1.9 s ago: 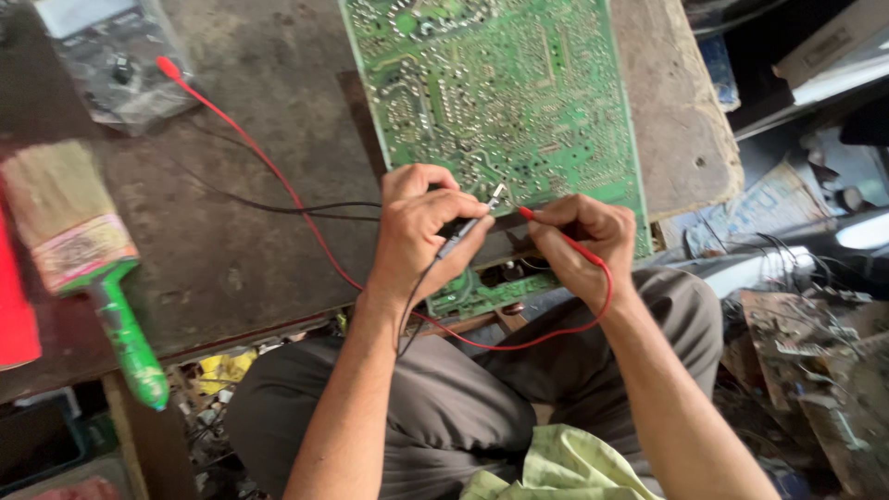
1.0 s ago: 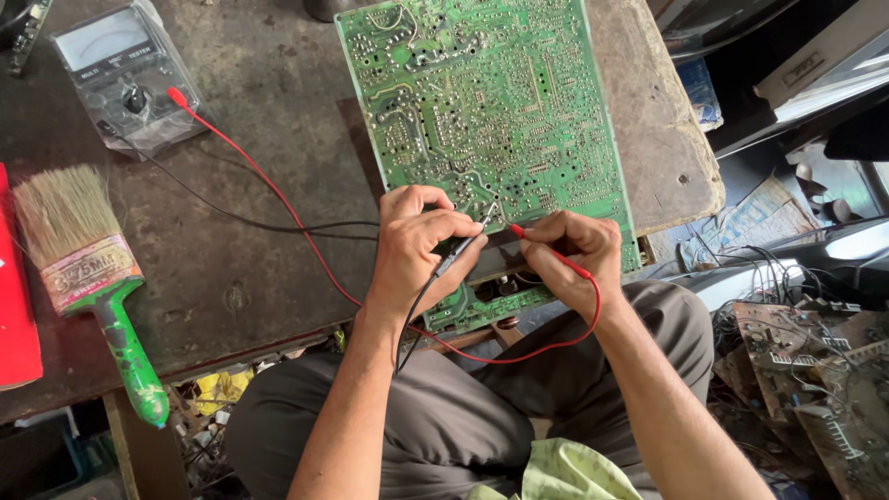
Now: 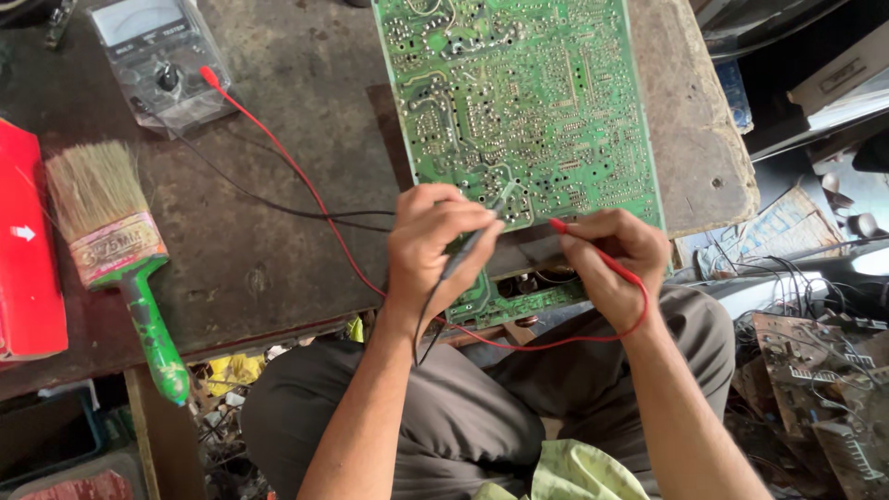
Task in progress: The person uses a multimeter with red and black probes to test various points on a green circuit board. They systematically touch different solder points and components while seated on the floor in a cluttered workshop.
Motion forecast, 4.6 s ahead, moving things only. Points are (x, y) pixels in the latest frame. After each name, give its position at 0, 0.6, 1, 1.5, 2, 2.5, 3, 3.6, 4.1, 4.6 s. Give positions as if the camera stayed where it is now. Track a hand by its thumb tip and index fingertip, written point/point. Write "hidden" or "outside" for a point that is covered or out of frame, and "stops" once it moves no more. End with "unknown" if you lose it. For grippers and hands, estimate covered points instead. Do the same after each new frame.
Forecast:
green circuit board: (522, 136) (522, 136) (533, 144) (583, 25) (557, 2) outside (544, 126) (533, 138) stops
red multimeter probe: (590, 247) (579, 306) (579, 299) (705, 96) (732, 51) (730, 27) (624, 265) (603, 298) (544, 264) (540, 265)
black multimeter probe: (472, 240) (405, 239) (462, 357) (496, 331) (460, 308) (457, 321) (376, 345) (433, 256) (469, 276) (471, 278)
left hand: (494, 227)/(485, 218) (434, 225)/(415, 217) (490, 330)/(469, 326) (538, 298)/(519, 296) (505, 287)/(481, 277) (499, 307)/(478, 294) (410, 329)/(397, 316) (460, 230)/(445, 229) (486, 254)/(477, 257) (486, 258)/(477, 260)
right hand: (571, 239)/(577, 234) (561, 323)/(568, 304) (573, 307)/(570, 293) (671, 89)/(696, 65) (702, 40)/(721, 20) outside (616, 271)/(617, 264) (578, 299)/(591, 285) (527, 247)/(534, 242) (523, 249)/(531, 245)

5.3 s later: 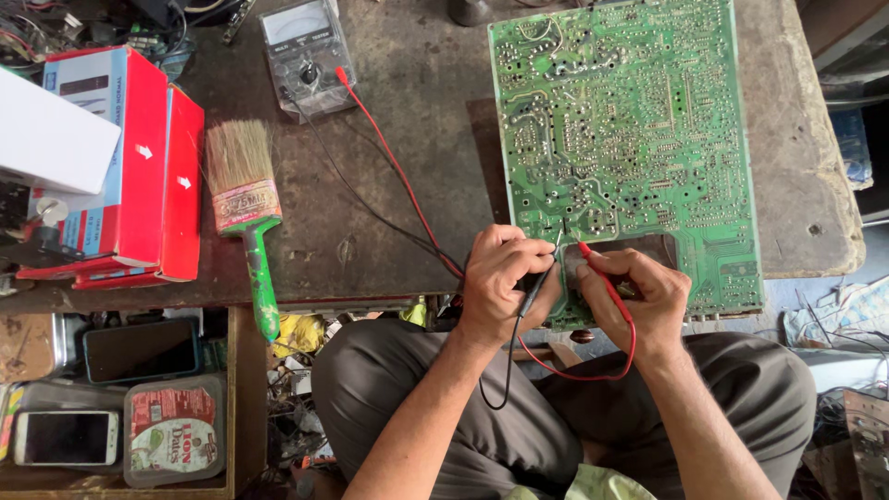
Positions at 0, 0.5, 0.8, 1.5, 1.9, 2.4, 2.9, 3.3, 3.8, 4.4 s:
red multimeter probe: (601, 276) (617, 272) (613, 264) (605, 267) (603, 267) (617, 267) (604, 274) stops
black multimeter probe: (539, 281) (529, 273) (528, 271) (527, 272) (528, 271) (512, 167) (523, 184) stops
left hand: (556, 267)/(548, 263) (551, 253)/(540, 251) (549, 253)/(542, 249) (548, 254)/(540, 251) (548, 255)/(540, 251) (552, 178)/(542, 163) (562, 196)/(541, 194) stops
right hand: (586, 266)/(593, 260) (602, 258)/(605, 253) (599, 255)/(601, 241) (590, 258)/(592, 244) (589, 261)/(592, 247) (592, 251)/(600, 248) (586, 258)/(593, 253) stops

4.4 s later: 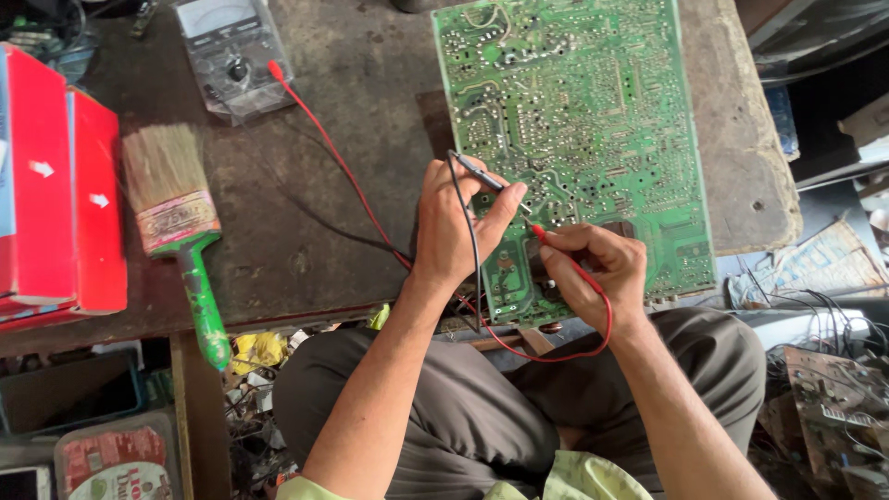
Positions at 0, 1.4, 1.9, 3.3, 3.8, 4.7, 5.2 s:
black multimeter probe: (483, 176) (479, 191) (483, 191) (467, 188) (476, 186) (480, 174) (484, 177)

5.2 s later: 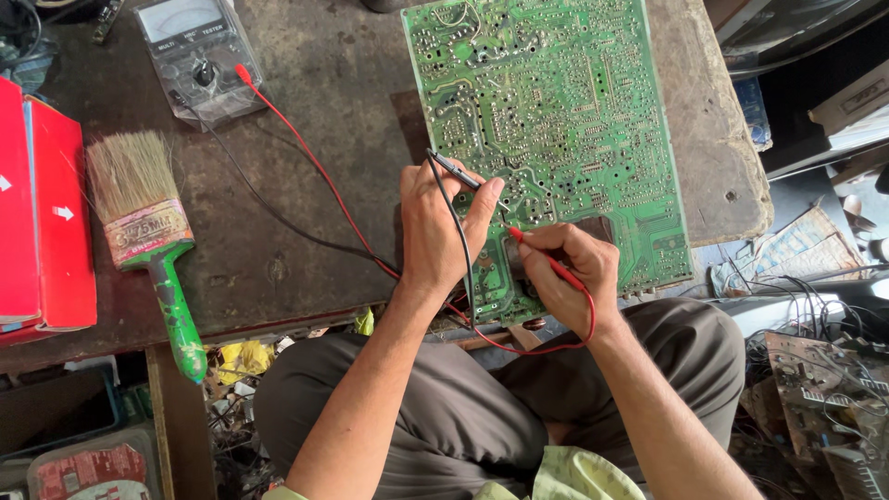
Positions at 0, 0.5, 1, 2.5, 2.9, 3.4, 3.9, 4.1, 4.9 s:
red multimeter probe: (546, 258) (550, 254) (567, 258) (560, 259) (558, 259) (558, 272) (553, 267) (551, 262) (558, 264)
left hand: (501, 182)/(481, 187) (500, 184)/(481, 188) (500, 186)/(479, 187) (488, 198)/(474, 198) (488, 199)/(474, 200) (493, 191)/(476, 197) stops
right hand: (527, 243)/(531, 239) (530, 238)/(536, 233) (546, 241)/(548, 238) (543, 244)/(544, 245) (541, 246)/(542, 247) (544, 259)/(546, 260) (538, 254)/(538, 254) (535, 252)/(535, 249) (540, 247)/(543, 248)

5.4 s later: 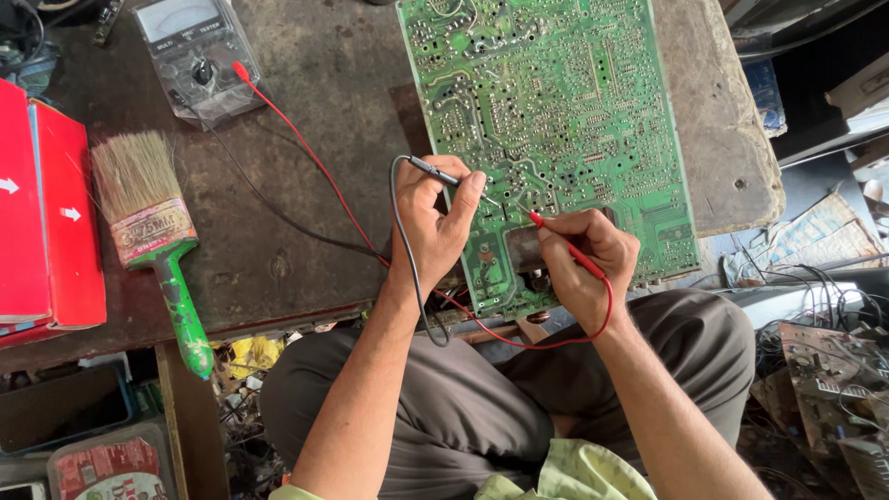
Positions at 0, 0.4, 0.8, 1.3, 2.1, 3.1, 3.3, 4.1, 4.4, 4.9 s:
red multimeter probe: (565, 244) (563, 242) (560, 243) (564, 244) (549, 252) stops
black multimeter probe: (444, 176) (444, 182) (448, 184) (452, 180) (460, 180) (427, 171) (426, 170) (449, 185) (450, 189) (454, 203)
left hand: (480, 176)/(471, 185) (482, 181)/(470, 187) (481, 182)/(471, 189) (486, 182)/(474, 185) (496, 178)/(480, 184) (466, 173)/(459, 177) (461, 172)/(454, 176) (487, 195)/(472, 192) (488, 199)/(472, 191) (487, 214)/(475, 197)
right hand: (550, 229)/(552, 228) (545, 229)/(549, 226) (542, 229)/(545, 227) (546, 230)/(546, 227) (531, 238)/(534, 233) stops

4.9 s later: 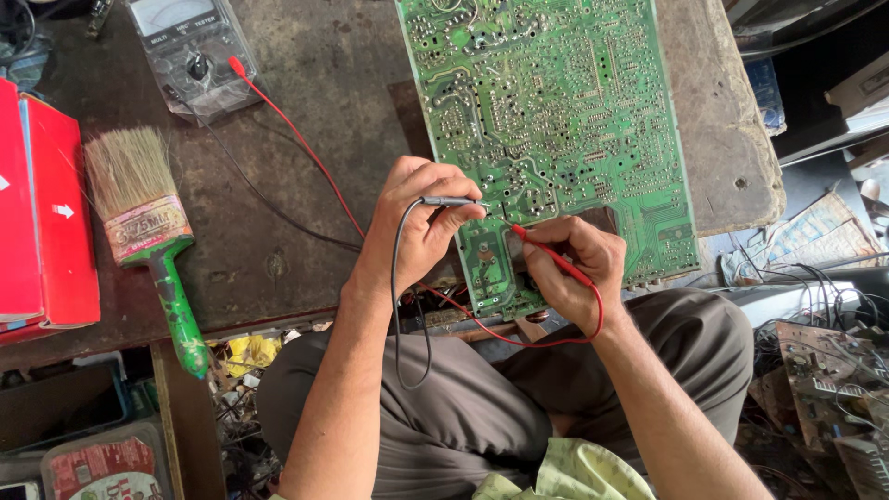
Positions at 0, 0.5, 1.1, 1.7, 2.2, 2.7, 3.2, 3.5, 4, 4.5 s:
red multimeter probe: (550, 254) (551, 251) (563, 256) (558, 255) (553, 253) (543, 250) (540, 251) (540, 251) (559, 246) (558, 220)
black multimeter probe: (453, 201) (457, 199) (434, 183) (431, 178) (431, 183) (435, 191) (442, 191) (444, 191) (403, 160) (426, 162)
left hand: (487, 213)/(474, 195) (488, 208)/(476, 191) (474, 202)/(462, 194) (471, 189)/(461, 186) (469, 195)/(457, 186) (470, 204)/(459, 189) (476, 206)/(465, 189) (476, 204)/(464, 189) (449, 160)/(439, 148) (469, 163)/(459, 158)
right hand: (532, 242)/(534, 236) (533, 243)/(534, 240) (545, 249)/(545, 247) (540, 245)/(540, 243) (532, 246)/(533, 241) (522, 241)/(524, 234) (521, 247)/(523, 240) (520, 249)/(522, 240) (539, 240)/(537, 226) (538, 208)/(541, 204)

